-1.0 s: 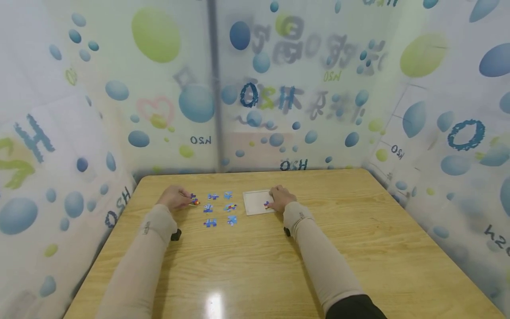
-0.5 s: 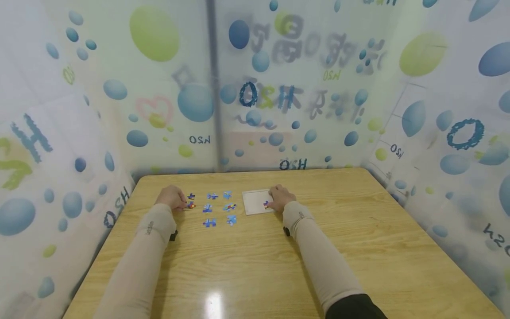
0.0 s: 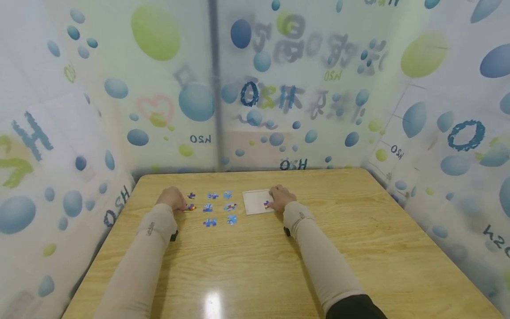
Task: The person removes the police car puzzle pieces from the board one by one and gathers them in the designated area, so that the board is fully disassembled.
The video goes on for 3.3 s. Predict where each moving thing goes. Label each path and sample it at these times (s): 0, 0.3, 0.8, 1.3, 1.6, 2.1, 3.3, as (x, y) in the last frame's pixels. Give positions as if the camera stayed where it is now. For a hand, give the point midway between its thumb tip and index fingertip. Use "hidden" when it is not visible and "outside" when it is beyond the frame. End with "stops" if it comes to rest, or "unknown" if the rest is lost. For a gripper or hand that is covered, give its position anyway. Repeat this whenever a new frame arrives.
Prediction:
purple and red corner puzzle piece: (268, 204) (268, 204) (268, 204) (268, 204) (268, 204) (268, 204) (206, 202)
left hand: (181, 207) (179, 209) (192, 200) (242, 203) (259, 208) (264, 206) (200, 204)

